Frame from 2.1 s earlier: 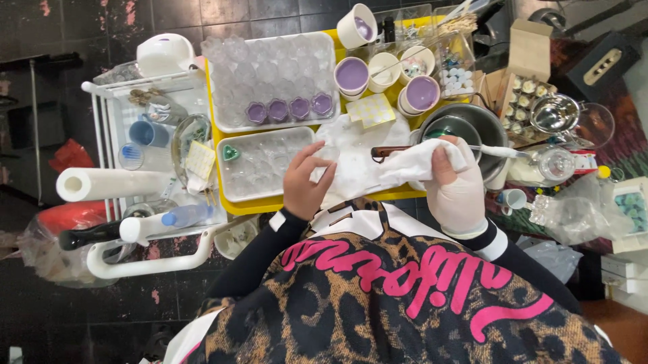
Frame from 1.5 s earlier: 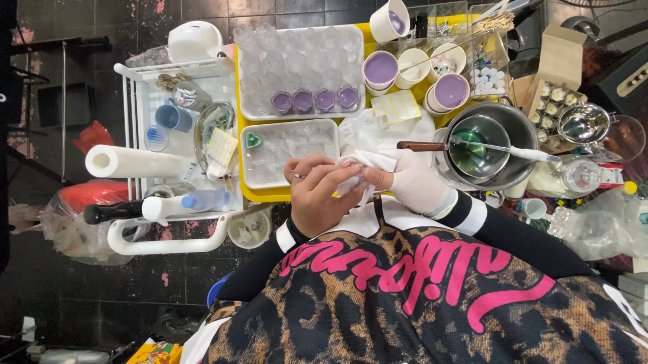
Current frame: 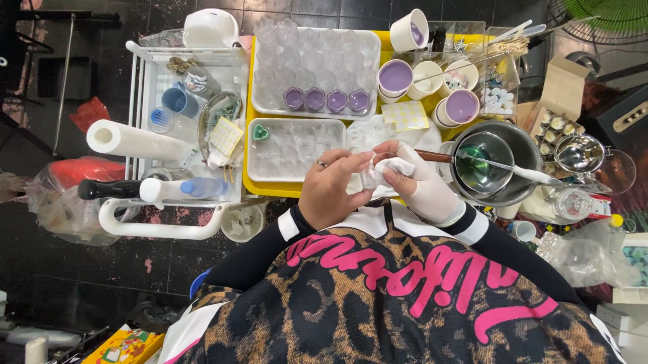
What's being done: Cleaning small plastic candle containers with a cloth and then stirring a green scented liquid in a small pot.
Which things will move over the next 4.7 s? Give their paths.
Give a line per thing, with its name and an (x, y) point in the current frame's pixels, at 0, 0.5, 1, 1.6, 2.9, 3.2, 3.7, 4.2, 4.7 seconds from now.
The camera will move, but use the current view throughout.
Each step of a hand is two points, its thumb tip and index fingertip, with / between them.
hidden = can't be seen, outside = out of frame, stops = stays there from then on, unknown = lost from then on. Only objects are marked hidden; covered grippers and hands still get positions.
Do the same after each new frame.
white wiping cloth: (390, 174) (369, 179) (392, 152) (432, 164) (419, 174) (419, 176) (426, 172) (432, 172) (471, 173)
small clear plastic candle container: (364, 177) (350, 171) (335, 161) (319, 160) (322, 155) (322, 154) (324, 153) (333, 151) (333, 151)
left hand: (369, 186)/(369, 154) (352, 178)/(345, 132) (340, 170)/(340, 147) (330, 170)/(325, 170) (329, 165)/(326, 161) (332, 161)/(327, 159) (329, 162)/(319, 141) (333, 162)/(321, 135) (393, 146)/(401, 132)
right hand: (387, 172)/(377, 151) (369, 191)/(361, 174) (395, 152)/(396, 137) (425, 166)/(425, 153) (412, 176)/(409, 164) (410, 178)/(408, 164) (416, 175)/(414, 161) (423, 175)/(422, 160) (482, 173)/(485, 157)

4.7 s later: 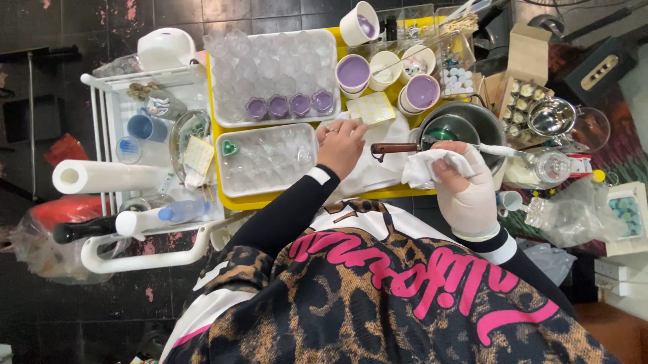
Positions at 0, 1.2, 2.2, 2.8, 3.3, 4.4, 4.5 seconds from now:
white wiping cloth: (430, 166) (343, 167) (345, 186) (348, 172) (357, 158) (346, 181) (336, 181)
small clear plastic candle container: (339, 123) (323, 170) (334, 183) (330, 178) (331, 185) (319, 185) (318, 186)
left hand: (361, 145)/(366, 130) (346, 184)/(327, 166) (349, 201)/(346, 157) (340, 195)/(330, 143) (343, 208)/(327, 147) (336, 192)/(317, 172) (339, 196)/(314, 158)
right hand: (441, 164)/(442, 148) (359, 165)/(332, 146) (349, 208)/(336, 195) (359, 186)/(345, 177) (370, 155)/(365, 150) (357, 192)/(351, 181) (356, 205)/(334, 190)

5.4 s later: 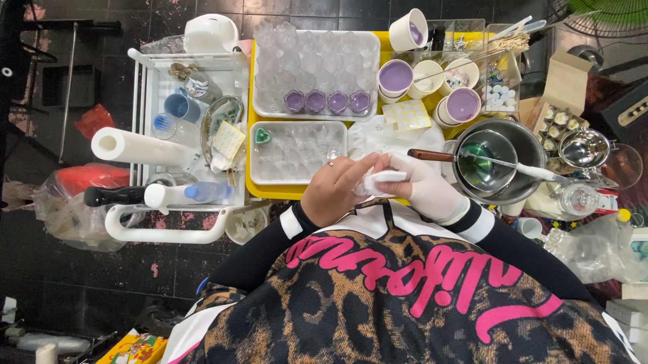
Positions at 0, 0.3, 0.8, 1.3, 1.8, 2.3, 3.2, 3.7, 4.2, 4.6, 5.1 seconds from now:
white wiping cloth: (381, 181) (394, 160) (391, 179) (408, 164) (384, 186) (427, 163) (419, 164) (369, 171) (382, 171) stops
small clear plastic candle container: (361, 184) (362, 177) (366, 182) (359, 181) (356, 177) (355, 177) (348, 178) (359, 182) (309, 169) (316, 169) (316, 170)
left hand: (370, 192)/(376, 155) (378, 196)/(364, 147) (369, 192)/(373, 159) (378, 197)/(365, 164) (372, 193)/(338, 143) (378, 195)/(347, 148) (352, 198)/(346, 164) (373, 193)/(359, 172) (323, 178)/(301, 160) (321, 180)/(315, 162) (322, 179)/(315, 160)
right hand: (380, 184)/(377, 176) (404, 156)/(400, 149) (375, 197)/(378, 160) (395, 179)/(395, 151) (387, 203)/(377, 194) (418, 167)/(422, 159) (417, 164)/(422, 143) (384, 150)/(353, 159) (396, 158)/(374, 161) (396, 161)/(377, 162) (400, 161)/(382, 154)

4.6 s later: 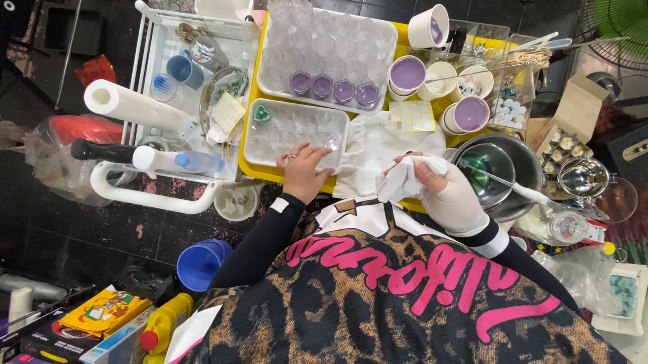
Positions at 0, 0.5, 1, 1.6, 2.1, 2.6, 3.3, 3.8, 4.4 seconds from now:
white wiping cloth: (407, 176) (411, 174) (367, 173) (329, 179) (329, 175) (386, 174) stops
small steel pot with wooden handle: (484, 175) (484, 175) (484, 175) (484, 175) (484, 175) (484, 175) (484, 176) (471, 173) (472, 166)
white-handled metal stirrer: (516, 187) (516, 187) (516, 187) (516, 187) (516, 187) (557, 185) (529, 188) (531, 177) (524, 195)
left hand: (333, 171)/(329, 153) (334, 171)/(330, 150) (359, 193)/(359, 173) (322, 193)/(326, 191) (322, 193)/(328, 183) (379, 175)/(386, 171) (479, 165)/(467, 159) stops
right hand: (421, 164)/(399, 162) (424, 165)/(405, 155) (358, 179)/(364, 171) (406, 182)/(394, 157) (458, 190)/(450, 180) (623, 214)/(615, 208) (575, 195)/(602, 192) (549, 181)/(549, 173) (547, 204)/(549, 197)

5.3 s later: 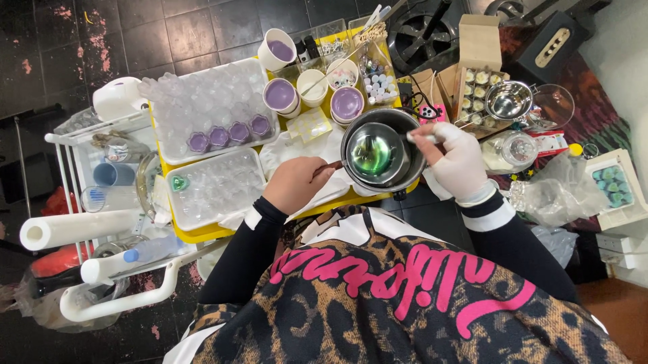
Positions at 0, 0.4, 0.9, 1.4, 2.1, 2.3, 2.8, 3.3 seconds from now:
small steel pot with wooden handle: (375, 154) (377, 152) (377, 142) (385, 146) stops
white-handled metal stirrer: (409, 139) (406, 140) (418, 150) (419, 156) (423, 153) (417, 157) (431, 148) (430, 155)
right hand: (416, 139)/(413, 133) (412, 142)/(409, 136) (423, 160)/(425, 155) (430, 164)/(429, 158) (437, 165)/(433, 160) (431, 168)/(427, 161) (448, 160)/(443, 152) (440, 174)/(438, 166)

